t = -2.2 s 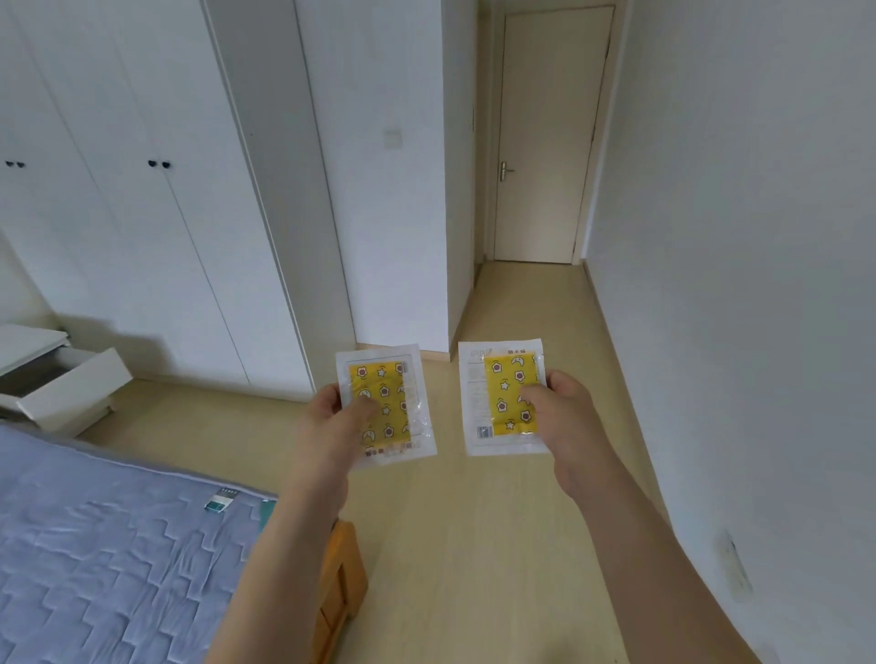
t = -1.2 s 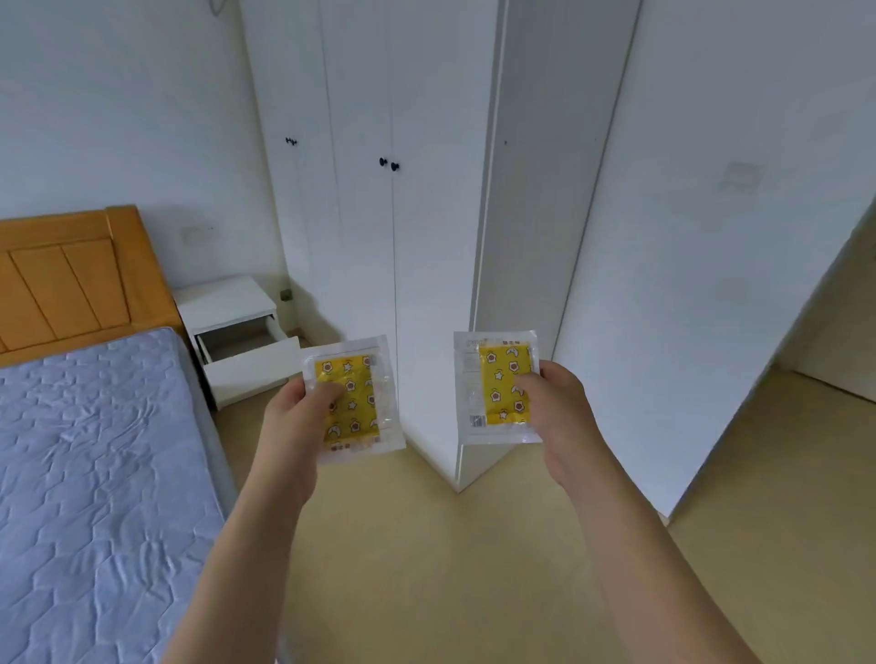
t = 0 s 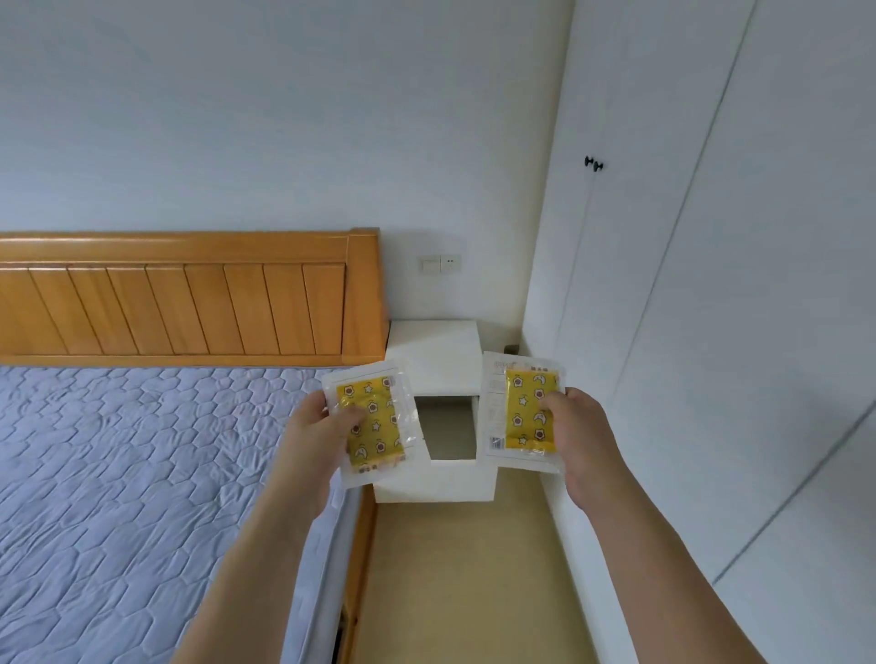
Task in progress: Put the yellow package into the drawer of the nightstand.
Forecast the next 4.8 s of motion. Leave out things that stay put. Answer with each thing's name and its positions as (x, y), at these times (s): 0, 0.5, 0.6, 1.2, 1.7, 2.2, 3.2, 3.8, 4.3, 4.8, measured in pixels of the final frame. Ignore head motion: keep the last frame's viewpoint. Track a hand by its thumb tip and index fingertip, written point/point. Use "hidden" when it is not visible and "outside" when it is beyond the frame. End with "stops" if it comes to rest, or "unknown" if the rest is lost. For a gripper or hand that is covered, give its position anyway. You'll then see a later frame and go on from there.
yellow patterned packet: (372, 423) (412, 328) (420, 328) (415, 424) (413, 461) (417, 461) (416, 461) (416, 461) (416, 461) hidden
yellow patterned packet: (526, 412) (481, 318) (476, 314) (451, 392) (449, 432) (450, 438) (403, 472) (404, 471) (404, 471) hidden
left hand: (360, 415)/(362, 397) (399, 330)/(400, 327) (406, 331)/(406, 329) (408, 425)/(408, 426) (407, 464)/(411, 465) (407, 463)/(408, 463) (367, 437)/(368, 443) (362, 431)/(363, 435) (351, 354)/(344, 352) (232, 340)/(207, 334)
right hand: (546, 401)/(532, 402) (491, 310)/(486, 307) (486, 307)/(481, 305) (458, 383)/(456, 383) (455, 424)/(455, 424) (456, 432)/(456, 431) (414, 462)/(412, 463) (415, 438)/(418, 439) (389, 353)/(386, 348) (292, 331)/(278, 323)

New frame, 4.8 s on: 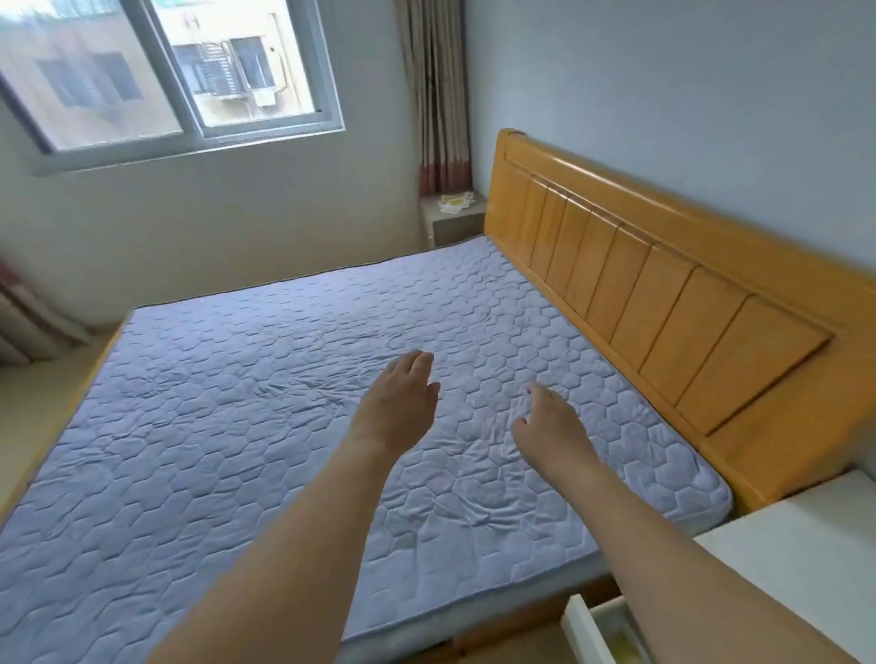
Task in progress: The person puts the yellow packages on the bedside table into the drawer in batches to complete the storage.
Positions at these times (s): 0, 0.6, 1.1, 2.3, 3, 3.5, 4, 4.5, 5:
left hand: (434, 379)/(428, 351) outside unknown
right hand: (523, 416)/(532, 387) outside outside outside outside outside outside outside (62, 124)/(73, 119)

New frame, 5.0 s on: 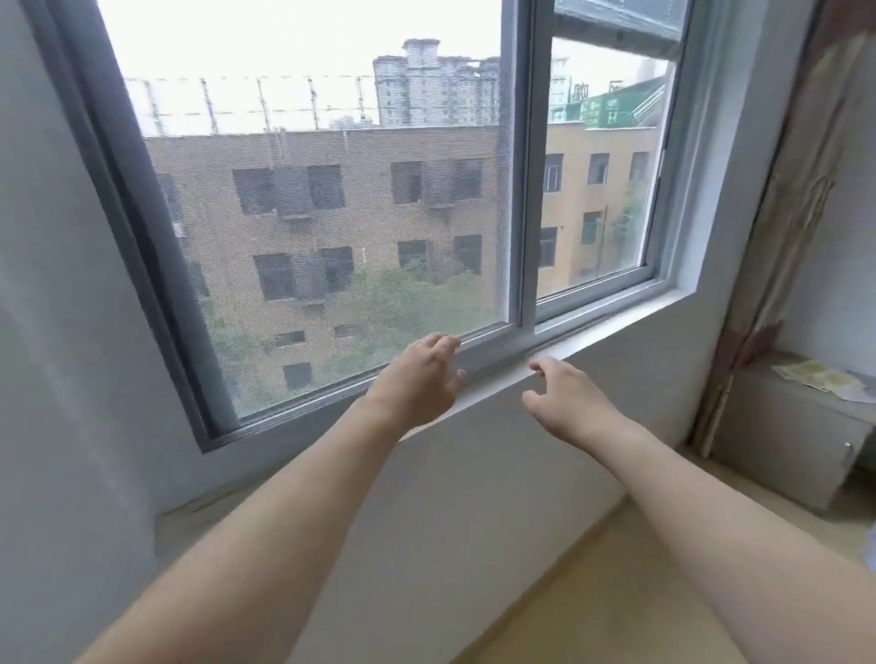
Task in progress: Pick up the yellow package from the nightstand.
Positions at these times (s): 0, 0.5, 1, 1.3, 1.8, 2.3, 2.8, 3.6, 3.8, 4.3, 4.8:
yellow patterned packet: hidden hidden hidden (821, 370) (821, 370) (821, 370) (821, 370) (819, 369) (816, 368) (844, 337) outside
yellow patterned packet: hidden hidden hidden (843, 380) (843, 380) (843, 380) (843, 380) (839, 386) (836, 386) (871, 345) outside
left hand: (459, 370)/(456, 340) (601, 299)/(603, 285) (690, 280)/(696, 270) (730, 255)/(731, 255) (810, 275)/(805, 278) (832, 284)/(823, 283) (828, 336)/(818, 338) (822, 370)/(807, 364) (817, 369)/(805, 365) (837, 337)/(834, 337) outside
right hand: (531, 389)/(532, 360) (650, 324)/(658, 309) (730, 317)/(740, 310) (783, 290)/(793, 284) (867, 281)/outside outside (857, 344)/(865, 344) (854, 384)/(857, 384) (860, 384)/(855, 383) outside outside

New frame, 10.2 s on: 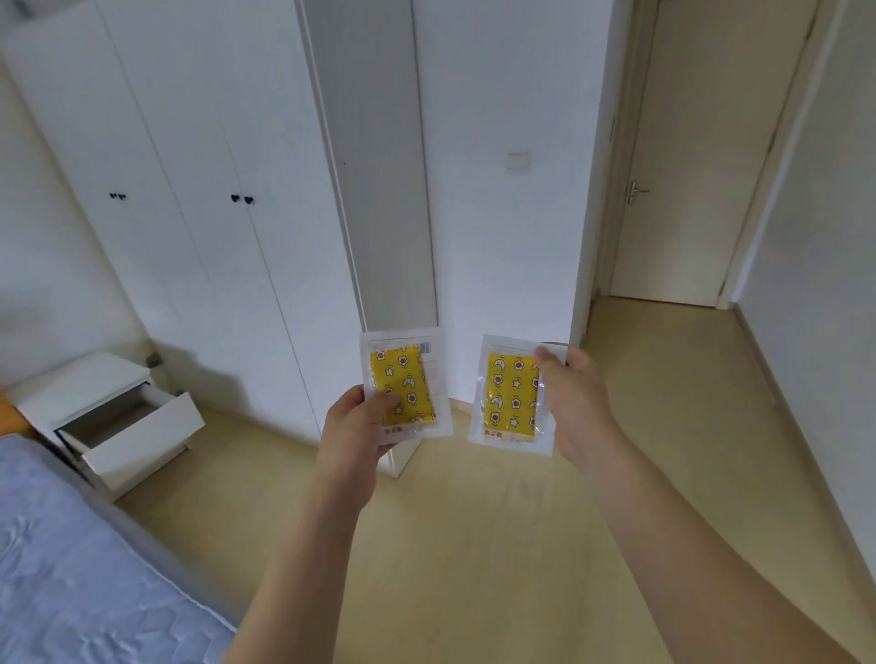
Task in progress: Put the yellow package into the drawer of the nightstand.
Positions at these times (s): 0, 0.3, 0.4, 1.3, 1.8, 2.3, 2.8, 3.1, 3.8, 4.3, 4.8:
yellow patterned packet: (404, 385) (357, 319) (339, 292) (135, 293) (55, 312) (73, 364) (101, 438) (108, 445) (106, 451) stops
yellow patterned packet: (513, 394) (431, 312) (412, 287) (195, 265) (109, 283) (106, 344) (130, 422) (133, 438) (133, 445) (131, 446) (126, 442)
left hand: (395, 402)/(401, 393) (353, 327)/(356, 322) (337, 301)/(339, 297) (133, 294)/(132, 294) (52, 312)/(49, 312) (68, 365)/(68, 361) (96, 435)/(94, 438) (106, 448)/(93, 440) (107, 452)/(98, 446) stops
right hand: (543, 348)/(532, 352) (450, 281)/(443, 282) (429, 259)/(422, 260) (203, 249)/(197, 250) (118, 269)/(112, 270) (106, 331)/(105, 335) (128, 409)/(130, 413) (132, 426)/(133, 430) stops

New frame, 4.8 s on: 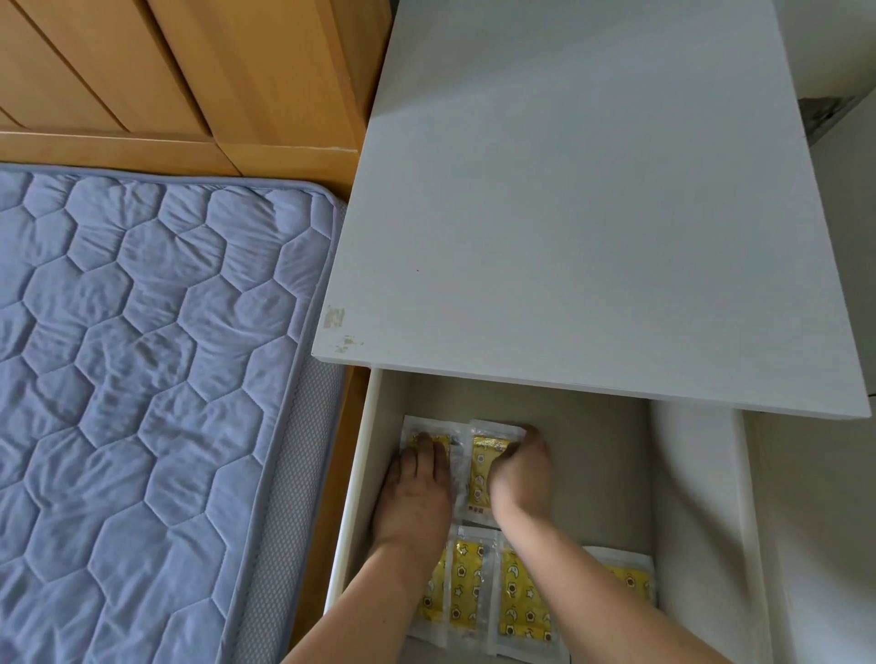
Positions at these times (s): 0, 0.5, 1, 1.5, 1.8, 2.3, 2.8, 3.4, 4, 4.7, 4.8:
left hand: (425, 487)/(435, 428) (423, 488)/(432, 432) (417, 503)/(421, 436) unknown
right hand: (520, 453)/(525, 426) (508, 472)/(512, 432) (515, 486)/(524, 431) unknown

